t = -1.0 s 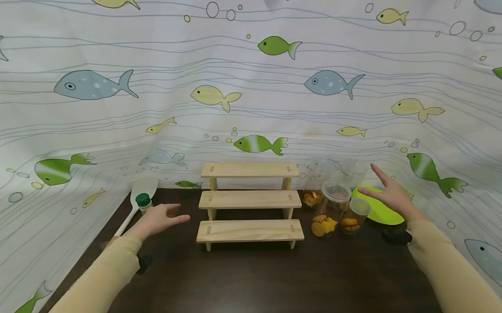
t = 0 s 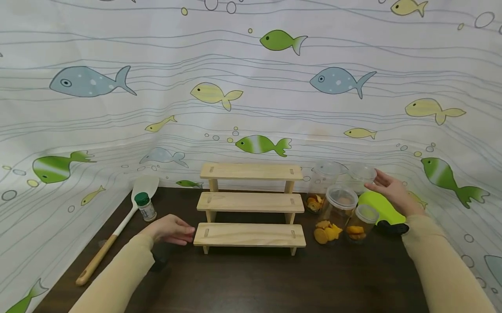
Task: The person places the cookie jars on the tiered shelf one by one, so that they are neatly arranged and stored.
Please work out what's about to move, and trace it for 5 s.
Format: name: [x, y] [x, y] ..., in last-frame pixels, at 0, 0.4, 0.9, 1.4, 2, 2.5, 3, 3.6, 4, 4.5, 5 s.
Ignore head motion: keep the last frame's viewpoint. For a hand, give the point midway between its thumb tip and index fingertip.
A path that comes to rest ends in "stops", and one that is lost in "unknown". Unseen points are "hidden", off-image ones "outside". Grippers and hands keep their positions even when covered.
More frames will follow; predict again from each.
tall clear cookie jar: [355, 184] [353, 184] [354, 185] [360, 184] [370, 166] [375, 153] [358, 139] [308, 131] [279, 131] [248, 135] [239, 140]
right hand: [370, 176] [367, 174] [368, 175] [378, 170] [387, 149] [395, 132] [375, 116] [316, 105] [281, 106] [248, 107] [239, 114]

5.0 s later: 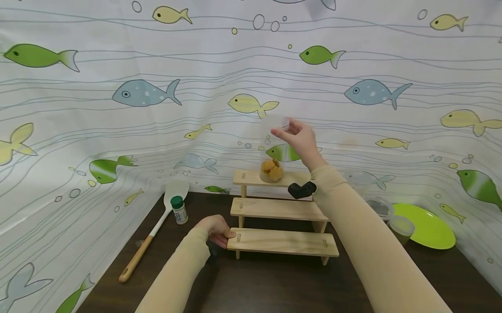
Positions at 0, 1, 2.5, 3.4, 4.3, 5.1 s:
tall clear cookie jar: [358, 196] [358, 196] [358, 196] [358, 196] [357, 190] [368, 175]
right hand: [277, 122] [295, 123] [380, 175] [366, 179] [369, 175] [386, 157]

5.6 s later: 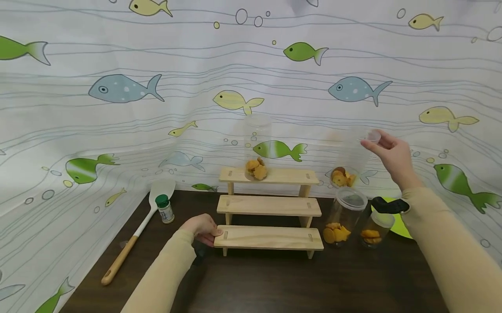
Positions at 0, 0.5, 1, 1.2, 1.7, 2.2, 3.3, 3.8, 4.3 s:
tall clear cookie jar: [352, 156] [339, 143] [312, 143] [301, 145] [296, 148] stops
right hand: [368, 136] [352, 120] [322, 117] [313, 120] [305, 122] [305, 122] [321, 134] [346, 159] [353, 183]

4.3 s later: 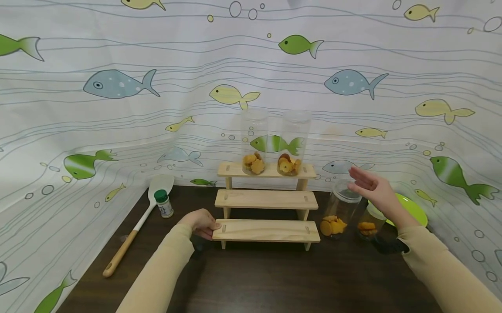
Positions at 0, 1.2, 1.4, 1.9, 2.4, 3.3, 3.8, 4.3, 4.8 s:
medium clear cookie jar: [340, 210] [340, 210] [339, 210] [340, 210] [343, 205] [343, 185] [325, 181] [296, 176] [274, 172]
right hand: [349, 177] [350, 190] [351, 190] [352, 189] [355, 185] [357, 160] [337, 156] [306, 151] [280, 147]

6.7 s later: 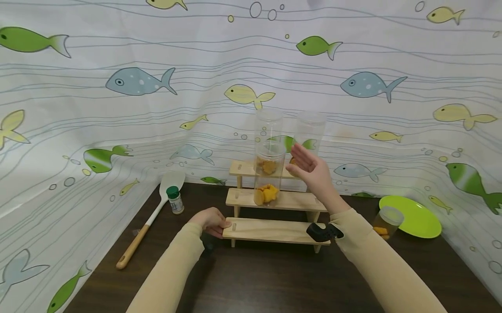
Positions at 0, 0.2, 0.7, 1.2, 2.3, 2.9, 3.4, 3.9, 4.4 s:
small clear cookie jar: [386, 224] [386, 224] [386, 224] [386, 224] [386, 224] [394, 225] [401, 220] [396, 208] [374, 194]
right hand: [288, 154] [297, 163] [332, 180] [360, 193] [396, 217] [395, 218] [397, 214] [386, 200] [366, 186]

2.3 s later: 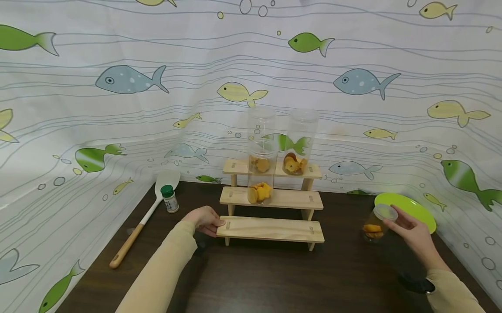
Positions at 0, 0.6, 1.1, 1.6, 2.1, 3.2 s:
small clear cookie jar: [379, 223] [379, 223] [381, 219] [371, 207] [349, 194] [294, 183]
right hand: [390, 215] [389, 216] [391, 212] [380, 198] [359, 184] [303, 172]

